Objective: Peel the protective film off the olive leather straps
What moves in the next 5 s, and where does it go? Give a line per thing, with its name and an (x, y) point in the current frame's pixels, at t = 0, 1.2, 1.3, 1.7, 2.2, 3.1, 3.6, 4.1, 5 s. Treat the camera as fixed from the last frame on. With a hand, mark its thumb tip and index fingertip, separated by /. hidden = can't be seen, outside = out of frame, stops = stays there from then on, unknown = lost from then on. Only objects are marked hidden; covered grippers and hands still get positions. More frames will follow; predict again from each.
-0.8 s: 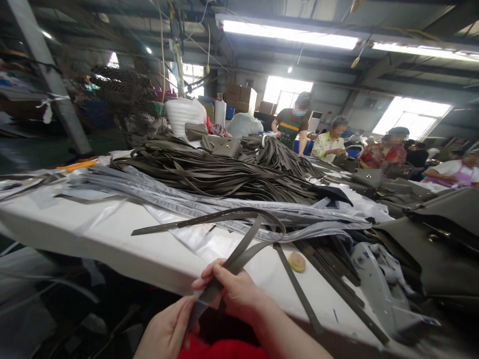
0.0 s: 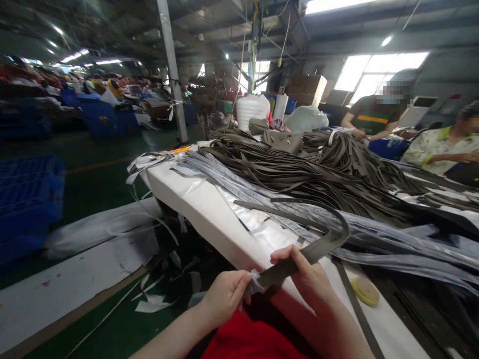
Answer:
olive leather straps: (303, 258) (296, 262) (294, 264) (296, 266) (332, 229) (461, 189) outside (470, 180) (438, 138)
clear plastic film sleeve: (254, 283) (265, 280) (269, 278) (272, 277) (302, 242) (389, 214) (411, 204) (391, 211) (303, 262)
left hand: (253, 276)/(251, 299) (260, 270)/(261, 295) (266, 267)/(266, 294) (270, 270)/(268, 292) (300, 234)/(298, 260) (391, 205)/(367, 234) (431, 190)/(395, 227) (432, 182)/(390, 220) unknown
right hand: (291, 247)/(280, 258) (307, 234)/(292, 247) (298, 240)/(283, 253) (308, 242)/(298, 251) (314, 223)/(289, 225) (451, 172)/(354, 194) outside/(393, 170) unknown

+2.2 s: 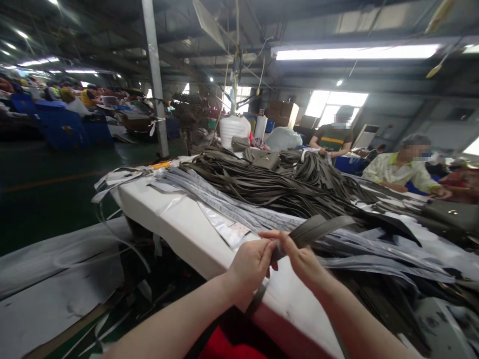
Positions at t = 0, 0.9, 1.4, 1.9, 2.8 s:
olive leather straps: (298, 237) (368, 201) (375, 197) (366, 196) (337, 171)
clear plastic film sleeve: (275, 251) (333, 221) (341, 212) (329, 218) (263, 262)
left hand: (273, 244)/(272, 269) (332, 214)/(322, 239) (348, 202)/(335, 231) (347, 197)/(331, 226) (371, 139)/(340, 181)
right hand: (283, 233)/(264, 236) (356, 191)/(309, 207) (397, 164)/(328, 189) (421, 129)/(393, 125) (350, 99)/(353, 129)

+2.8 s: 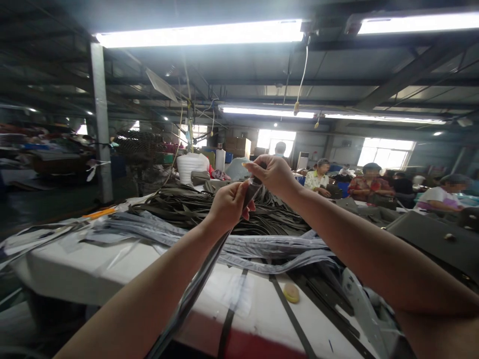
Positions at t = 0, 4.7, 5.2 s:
olive leather straps: (247, 196) outside outside
clear plastic film sleeve: (210, 261) outside outside
left hand: (252, 180)/(251, 201) (193, 357)/outside outside
right hand: (242, 162)/(253, 173) outside (215, 356)/outside

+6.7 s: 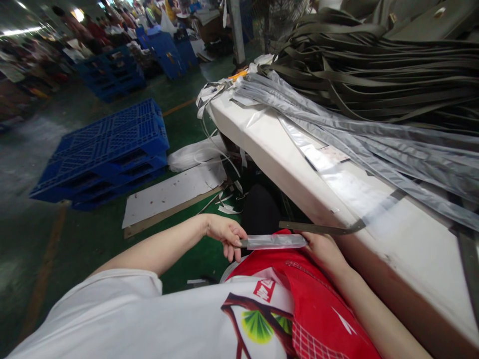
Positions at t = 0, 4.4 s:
olive leather straps: (273, 241) (346, 227)
clear plastic film sleeve: (273, 241) (346, 227)
left hand: (241, 246)/(248, 251) (351, 204)/(351, 220)
right hand: (297, 238)/(290, 228) (346, 233)/(337, 227)

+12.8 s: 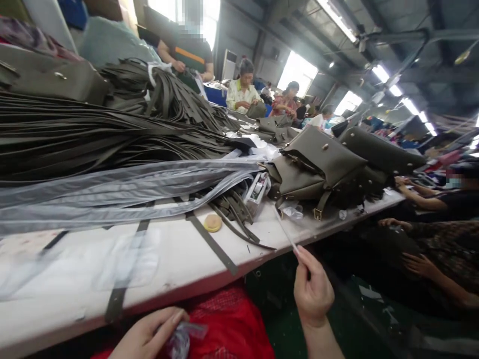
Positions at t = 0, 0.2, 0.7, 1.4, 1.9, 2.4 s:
olive leather straps: (180, 341) (174, 352) (176, 350) (173, 358) outside outside
clear plastic film sleeve: (182, 338) (176, 349) (178, 347) (175, 355) (174, 356) (169, 357)
strip of clear tape: (287, 232) (272, 232) (270, 227) (289, 217) (283, 216) (236, 264)
left hand: (186, 315)/(185, 332) (181, 318)/(183, 334) (181, 316)/(187, 327) (180, 318)/(185, 332) (182, 316)/(185, 330) (175, 322)/(182, 332)
right hand: (304, 260)/(304, 250) (282, 249)/(277, 244) (270, 241)/(271, 245) (290, 220)/(289, 223) (289, 212)/(288, 220) (267, 264)/(263, 263)

